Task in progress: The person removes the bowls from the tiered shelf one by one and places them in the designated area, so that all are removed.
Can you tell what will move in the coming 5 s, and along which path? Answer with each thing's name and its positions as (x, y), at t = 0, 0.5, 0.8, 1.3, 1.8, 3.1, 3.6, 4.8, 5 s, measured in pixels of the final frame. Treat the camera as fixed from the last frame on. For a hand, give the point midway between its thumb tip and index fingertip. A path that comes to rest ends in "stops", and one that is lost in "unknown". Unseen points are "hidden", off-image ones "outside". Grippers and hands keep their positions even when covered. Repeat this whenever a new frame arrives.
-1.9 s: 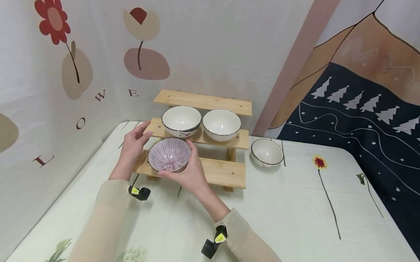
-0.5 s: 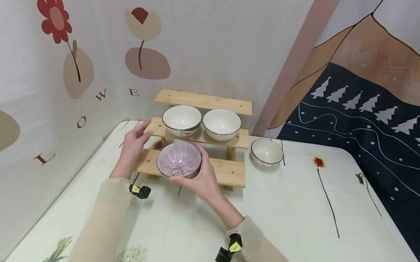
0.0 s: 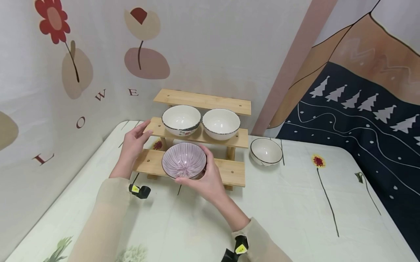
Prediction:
purple striped bowl: (184, 161) (190, 162) (192, 162) (197, 164) (201, 164) (214, 166) (218, 167) (228, 168) (229, 168)
right hand: (182, 161) (188, 162) (191, 163) (196, 163) (200, 164) (214, 166) (218, 168) (228, 169) (230, 169)

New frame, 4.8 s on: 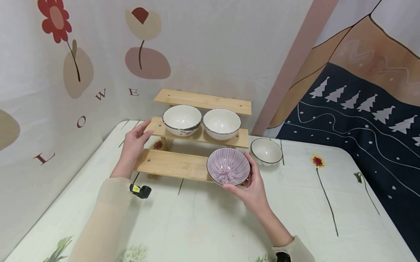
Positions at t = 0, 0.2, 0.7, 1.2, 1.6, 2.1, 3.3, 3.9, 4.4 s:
purple striped bowl: (228, 167) (230, 167) (233, 167) (237, 167) (239, 168) (242, 167) (252, 166) (256, 167) (261, 168)
right hand: (229, 169) (230, 169) (234, 169) (238, 169) (241, 170) (243, 169) (254, 170) (258, 171) (263, 172)

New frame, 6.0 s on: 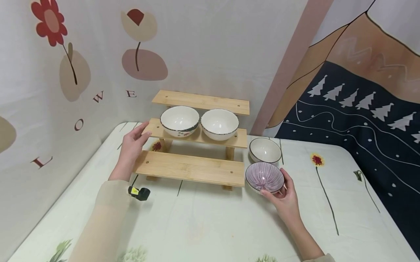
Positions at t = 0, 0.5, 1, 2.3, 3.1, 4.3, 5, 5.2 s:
right hand: (267, 181) (267, 181) (268, 183) (269, 184) (272, 182) (280, 167) (266, 151) (260, 146)

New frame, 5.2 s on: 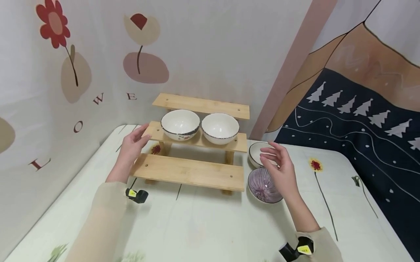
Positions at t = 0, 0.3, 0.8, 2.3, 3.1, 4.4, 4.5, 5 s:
white bowl with dark speckled rim: (220, 128) (220, 128) (220, 128) (220, 127) (220, 126) (226, 127) (227, 127) (230, 127)
right hand: (260, 150) (251, 145) (241, 141) (223, 127) (221, 125) (226, 125) (226, 126) (231, 126)

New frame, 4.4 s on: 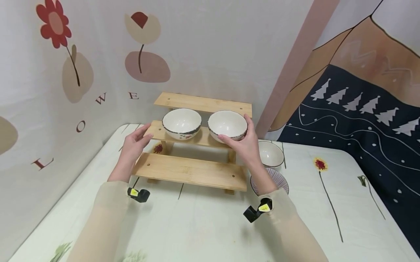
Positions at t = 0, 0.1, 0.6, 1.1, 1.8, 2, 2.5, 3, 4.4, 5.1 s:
white bowl with dark speckled rim: (228, 126) (228, 126) (232, 126) (238, 126) (246, 126) (248, 126) (256, 128) (263, 129) (282, 136) (296, 143)
right hand: (227, 124) (228, 125) (233, 124) (238, 126) (246, 125) (249, 126) (256, 127) (263, 128) (284, 135) (298, 142)

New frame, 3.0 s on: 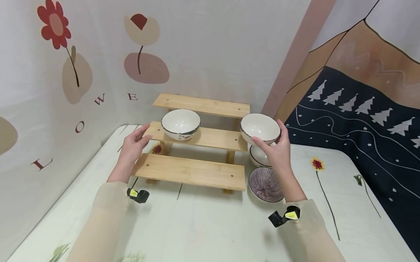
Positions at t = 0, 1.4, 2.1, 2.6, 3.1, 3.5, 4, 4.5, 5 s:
white bowl with dark speckled rim: (261, 130) (280, 136) (293, 143) (299, 147) (302, 150) (302, 152) (301, 155) (300, 158) (298, 160)
right hand: (261, 129) (282, 135) (295, 142) (302, 148) (304, 151) (304, 153) (304, 155) (303, 157) (301, 159)

